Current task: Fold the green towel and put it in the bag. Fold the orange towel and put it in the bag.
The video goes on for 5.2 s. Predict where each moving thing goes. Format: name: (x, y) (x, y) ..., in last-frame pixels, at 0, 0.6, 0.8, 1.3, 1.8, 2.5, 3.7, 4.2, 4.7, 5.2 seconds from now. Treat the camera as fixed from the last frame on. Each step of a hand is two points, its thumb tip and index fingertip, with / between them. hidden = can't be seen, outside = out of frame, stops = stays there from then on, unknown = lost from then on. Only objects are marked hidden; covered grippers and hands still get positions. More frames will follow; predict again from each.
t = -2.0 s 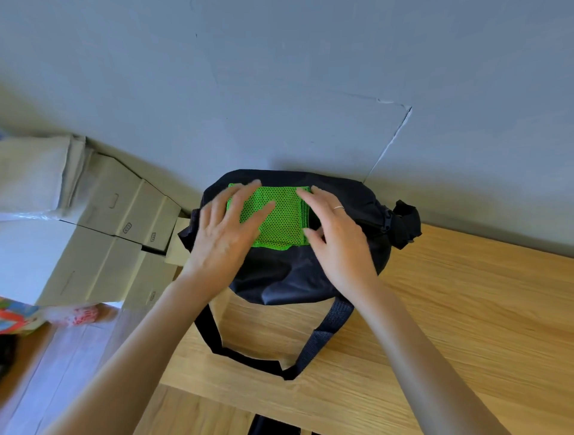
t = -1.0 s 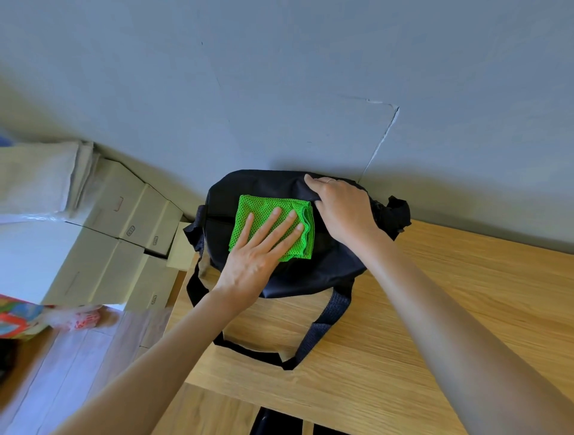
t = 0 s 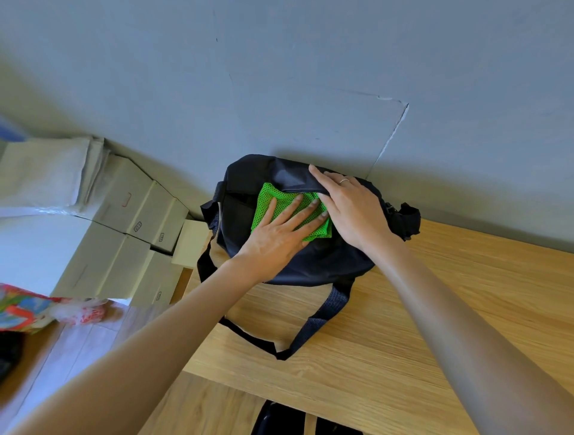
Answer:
green mesh towel: (290, 215) (290, 216) (287, 217) (289, 210) (287, 198) (294, 203) stops
black shoulder bag: (298, 224) (300, 224) (301, 224) (302, 224) (300, 226) (299, 224) (272, 214) stops
left hand: (303, 242)/(320, 211) (268, 224)/(274, 208) (245, 202)/(251, 194) (245, 215)/(252, 175) (240, 221)/(252, 172) (238, 217)/(229, 213) outside outside outside outside
right hand: (319, 192)/(313, 162) (320, 200)/(318, 166) (295, 237)/(279, 214) (294, 237)/(279, 213) (292, 213)/(277, 190) (304, 240)/(305, 223) outside outside outside outside

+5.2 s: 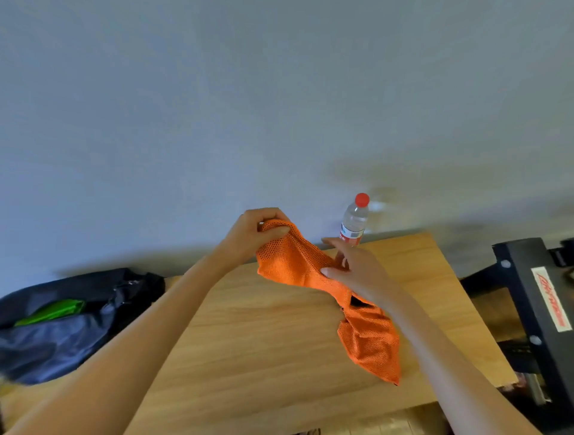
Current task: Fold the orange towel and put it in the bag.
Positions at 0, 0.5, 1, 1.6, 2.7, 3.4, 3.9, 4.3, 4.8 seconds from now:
orange mesh towel: (328, 283) (188, 299) (105, 269) (50, 176) outside outside outside (148, 399) (190, 324)
left hand: (289, 230)/(292, 230) (211, 234)/(203, 215) (163, 264)/(167, 253) outside outside outside outside (116, 360)/(132, 359) (168, 292)/(173, 293)
right hand: (320, 269)/(319, 241) (209, 232)/(215, 234) (167, 111)/(165, 118) outside (137, 7)/(130, 61) (257, 369)/(256, 374) (262, 390)/(253, 405) (252, 318)/(247, 330) (249, 270)/(244, 279)

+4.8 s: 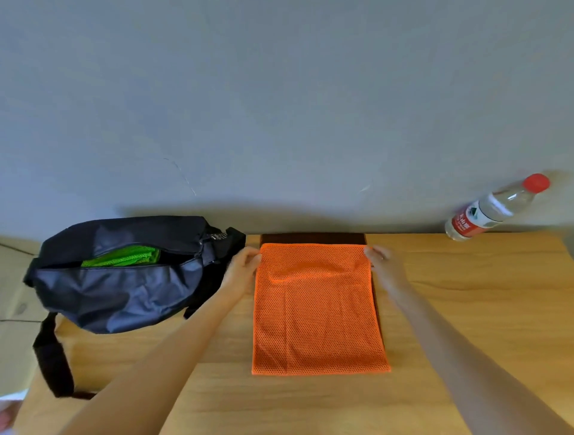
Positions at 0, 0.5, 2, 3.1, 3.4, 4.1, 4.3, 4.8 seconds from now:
orange mesh towel: (317, 307) (316, 307) (331, 343) (341, 364) (330, 346) (327, 324) stops
left hand: (261, 255)/(266, 257) (300, 299)/(297, 259) (284, 364)/(286, 340) (276, 309)/(278, 308) (278, 266)/(281, 267) (286, 238)/(287, 240) (287, 235)/(286, 237) (288, 232)/(288, 240)
right hand: (362, 247)/(354, 256) (328, 286)/(330, 259) (380, 357)/(379, 333) (400, 302)/(401, 304) (372, 265)/(368, 257) (365, 245)/(364, 246) (366, 243)/(365, 244) (369, 244)/(368, 235)

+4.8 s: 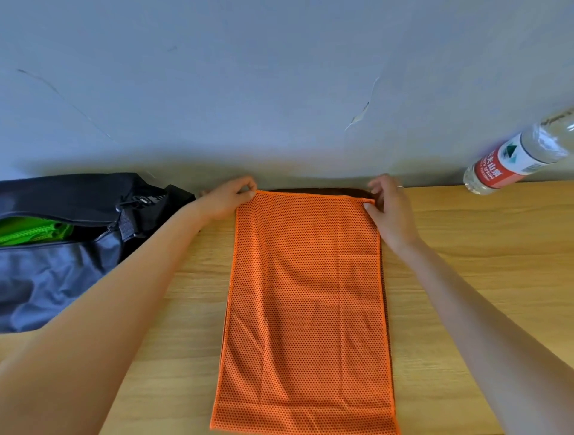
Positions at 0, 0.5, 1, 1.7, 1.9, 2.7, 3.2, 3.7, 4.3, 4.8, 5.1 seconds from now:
orange mesh towel: (306, 305) (307, 305) (306, 306) (306, 323) (306, 336) (307, 336) (308, 336) (305, 329) (306, 329) (356, 281) (536, 157)
left hand: (256, 191)/(256, 201) (258, 194)/(259, 192) (257, 199)/(259, 193) (255, 237)/(259, 235) (254, 255)/(258, 253) (274, 233)/(276, 233) (256, 241)/(258, 240) (246, 230)/(249, 227) (236, 203)/(234, 203) (194, 123)/(189, 92) unknown
right hand: (364, 203)/(364, 190) (364, 197)/(363, 195) (365, 205)/(358, 188) (361, 231)/(361, 232) (366, 252)/(367, 251) (370, 255)/(370, 254) (361, 245)/(363, 243) (356, 231)/(357, 217) (390, 217)/(391, 201) (555, 143)/outside unknown

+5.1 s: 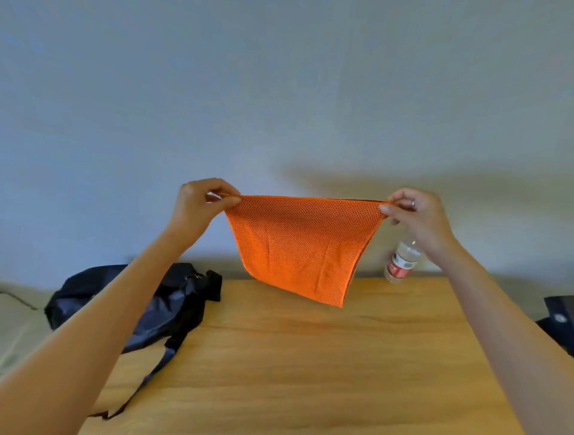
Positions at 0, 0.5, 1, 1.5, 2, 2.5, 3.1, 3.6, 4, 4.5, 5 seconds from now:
orange mesh towel: (303, 245) (307, 283) (298, 367) (294, 357) (293, 359) (291, 346) (290, 353) (290, 361) stops
left hand: (238, 198)/(240, 197) (232, 270)/(232, 275) (240, 356)/(241, 362) (247, 324)/(250, 325) (254, 328)/(252, 313) (254, 319)/(251, 316) (245, 372)/(247, 361) (255, 361)/(264, 344) (277, 362)/(276, 332) (279, 367)/(277, 334) (278, 377)/(282, 348)
right hand: (379, 207)/(385, 207) (385, 268)/(391, 272) (360, 348)/(365, 354) (341, 320)/(342, 322) (329, 323)/(333, 311) (330, 316)/(335, 313) (339, 367)/(341, 362) (318, 359)/(316, 349) (333, 347)/(339, 347) (339, 341)/(343, 344) (307, 379)/(307, 349)

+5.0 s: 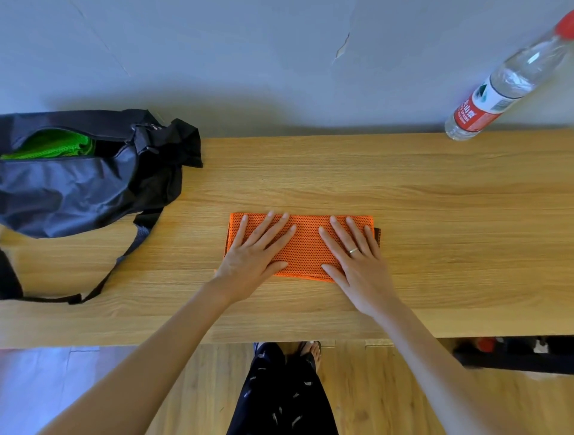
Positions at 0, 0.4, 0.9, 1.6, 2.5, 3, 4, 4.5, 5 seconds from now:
orange mesh towel: (303, 246) (309, 225) (310, 237) (311, 239) (317, 214) (314, 217) (338, 212) (218, 182) outside
left hand: (286, 261)/(291, 227) (267, 233)/(300, 207) (276, 265)/(300, 256) (286, 294)/(292, 288) (304, 203)/(298, 184) (307, 204)/(291, 183) (306, 220)/(289, 162) (166, 182)/(175, 141) outside
right hand: (324, 263)/(325, 229) (349, 240)/(351, 220) (344, 284)/(331, 264) (329, 297)/(324, 289) (329, 193)/(331, 192) (322, 199)/(324, 174) (361, 170)/(361, 157) (251, 176)/(233, 133) (8, 147)/outside

